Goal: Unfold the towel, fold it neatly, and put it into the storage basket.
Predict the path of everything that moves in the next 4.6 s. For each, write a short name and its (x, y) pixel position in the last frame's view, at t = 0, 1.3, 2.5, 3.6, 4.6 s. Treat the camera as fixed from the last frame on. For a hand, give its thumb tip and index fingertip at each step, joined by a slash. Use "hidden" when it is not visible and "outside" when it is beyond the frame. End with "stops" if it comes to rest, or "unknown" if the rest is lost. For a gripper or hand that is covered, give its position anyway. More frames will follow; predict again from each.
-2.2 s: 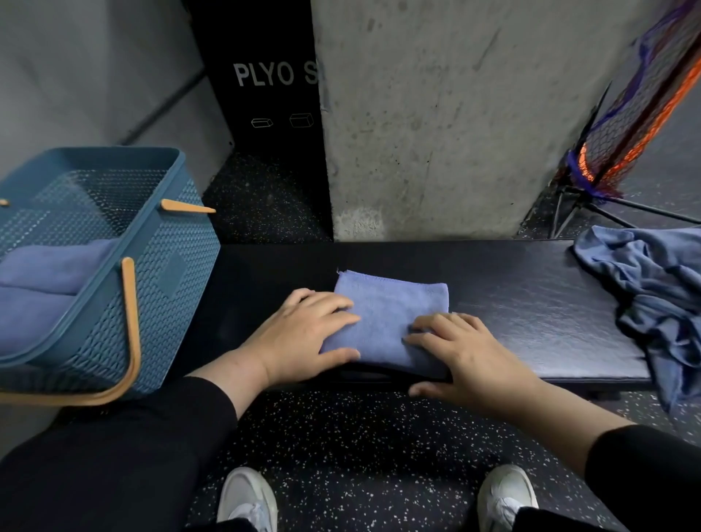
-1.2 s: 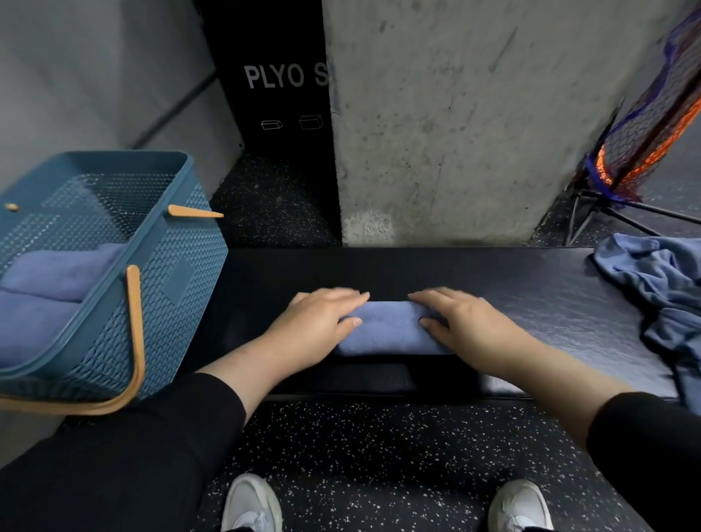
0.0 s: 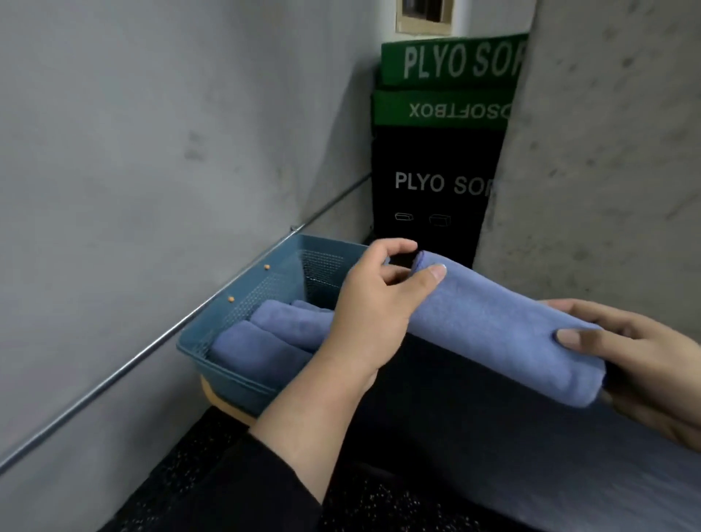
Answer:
blue microfiber towel: (504, 327) (339, 297) (306, 292) stops
blue microfiber towel: hidden hidden hidden outside (620, 434)
left hand: (440, 263)/(424, 245) (249, 270)/(252, 268) (368, 268)/(369, 265) (699, 473)/(677, 455) (595, 364)/(560, 381)
right hand: (564, 343)/(526, 325) (339, 281)/(347, 283) (443, 258)/(437, 255) outside (694, 366)/(690, 378)

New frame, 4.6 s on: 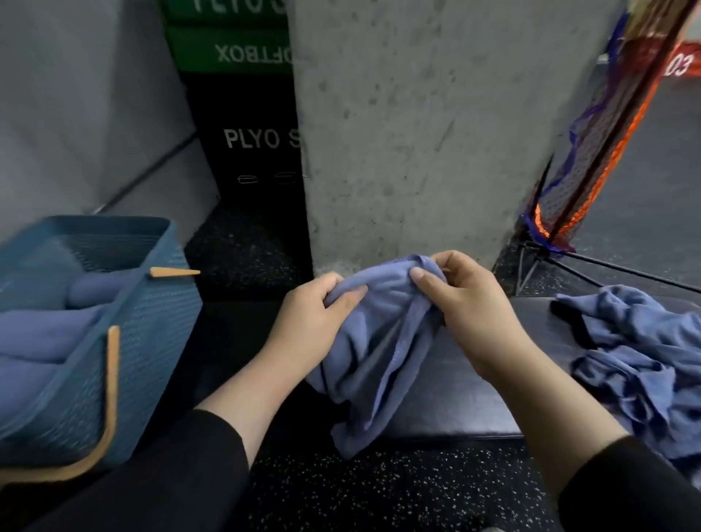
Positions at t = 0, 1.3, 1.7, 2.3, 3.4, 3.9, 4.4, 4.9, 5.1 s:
blue microfiber towel: (378, 340) (374, 323) (387, 317) (336, 340) (374, 280) (381, 382) (375, 371) (373, 357) (374, 359)
left hand: (358, 285)/(337, 309) (351, 276)/(352, 263) (394, 321)/(378, 335) (383, 286)/(375, 306) (246, 263)/(261, 257) (286, 374)/(276, 402) (301, 341)/(288, 362) (303, 312)/(297, 325) (306, 314)/(302, 326)
right hand: (416, 267)/(416, 277) (426, 290)/(409, 290) (434, 279)/(429, 280) (373, 309)/(373, 306) (491, 253)/(491, 254) (448, 380)/(455, 391) (437, 318)/(438, 330) (427, 307)/(434, 320) (425, 312)/(433, 324)

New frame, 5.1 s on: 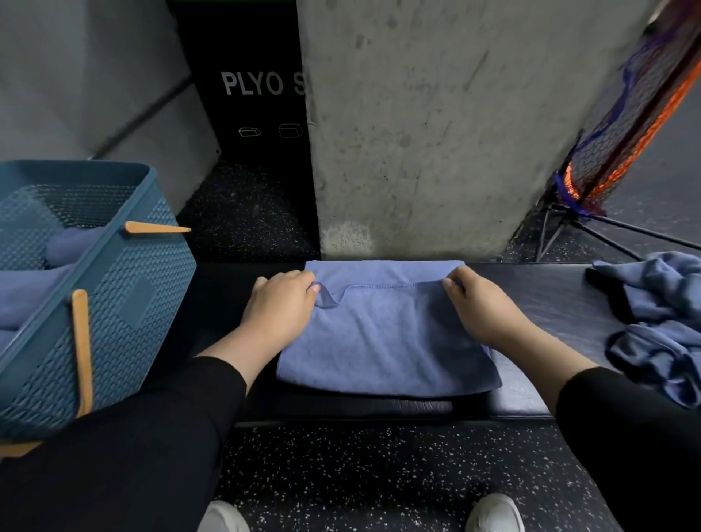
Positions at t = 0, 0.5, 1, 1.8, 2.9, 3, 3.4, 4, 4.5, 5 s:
blue microfiber towel: (388, 329) (391, 363) (397, 365) (382, 348) (383, 356) (383, 357) (384, 356) (385, 343) (396, 363) (414, 360)
left hand: (313, 279)/(308, 291) (307, 320)/(290, 338) (297, 299)/(294, 326) (305, 279)/(294, 300) (292, 273)/(295, 276) (292, 280)/(295, 279) (299, 283)/(295, 286) (276, 254)/(270, 256) (238, 260)/(247, 248) (242, 257)/(258, 251)
right hand: (447, 279)/(455, 293) (454, 323)/(460, 336) (484, 299)/(485, 327) (451, 283)/(449, 295) (443, 271)/(443, 274) (442, 282)/(441, 277) (442, 285)/(442, 280) (478, 242)/(473, 233) (553, 236)/(574, 240) (584, 220)/(613, 224)

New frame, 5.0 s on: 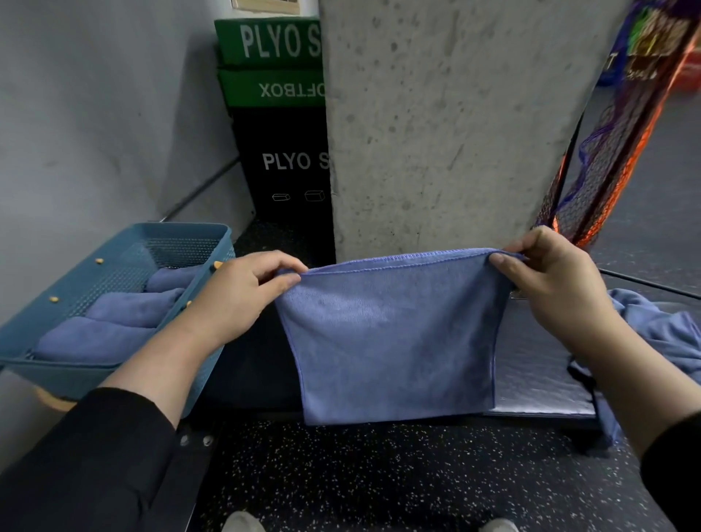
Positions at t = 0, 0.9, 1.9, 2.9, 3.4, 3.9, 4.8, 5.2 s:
blue microfiber towel: (396, 338) (398, 342) (382, 353) (388, 369) (386, 360) (384, 363) (365, 348) (360, 346)
left hand: (297, 277)/(308, 273) (297, 255)/(305, 264) (351, 342)/(347, 319) (308, 375)/(296, 385) (307, 334)/(305, 342) (352, 357)/(359, 349) (328, 381)/(335, 358) (326, 396)/(328, 371)
right hand: (492, 256)/(505, 258) (480, 244)/(487, 240) (404, 356)/(404, 327) (470, 367)/(475, 380) (449, 312)/(447, 317) (404, 338)/(405, 343) (388, 365)/(381, 361) (361, 414)/(358, 397)

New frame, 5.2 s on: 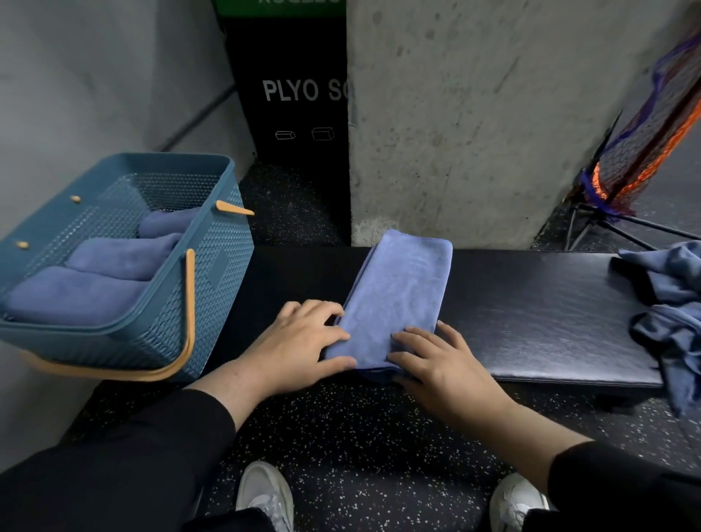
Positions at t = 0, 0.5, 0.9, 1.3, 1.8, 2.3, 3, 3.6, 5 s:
blue microfiber towel: (394, 304) (410, 324) (411, 313) (413, 316) (409, 317) (412, 314) (409, 316) (407, 330) (123, 146)
left hand: (357, 360)/(355, 330) (370, 325)/(365, 332) (381, 278)/(375, 286) (400, 317)/(403, 289) (382, 345)/(379, 310) (376, 338)/(382, 324) (385, 296)/(388, 282) (387, 298)/(386, 290) (5, 202)/outside
right hand: (396, 380)/(391, 359) (445, 308)/(458, 330) (444, 289)/(445, 286) (430, 291)/(425, 278) (442, 370)/(433, 325) (442, 352)/(440, 321) (431, 309)/(426, 293) (413, 329)/(435, 328) (120, 129)/(125, 128)

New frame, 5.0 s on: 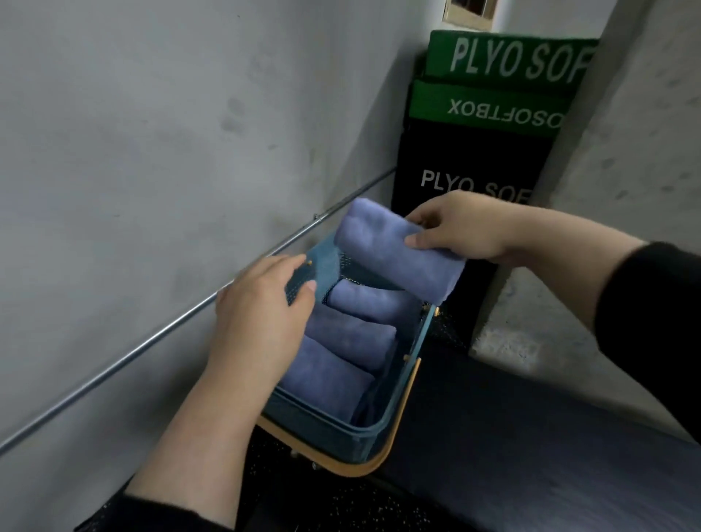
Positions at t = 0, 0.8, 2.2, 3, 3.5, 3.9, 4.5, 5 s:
blue microfiber towel: (396, 251) (358, 302) hidden hidden hidden hidden (400, 317) (400, 317)
blue microfiber towel with lettering: outside outside outside outside outside outside outside (654, 481)
left hand: (309, 280)/(302, 256) (307, 298)/(290, 266) outside outside outside outside (643, 432)/(644, 452) (617, 517)/(607, 472)
right hand: (405, 240)/(402, 236) (361, 299)/(365, 301) outside outside outside outside outside (645, 524)/(651, 498)

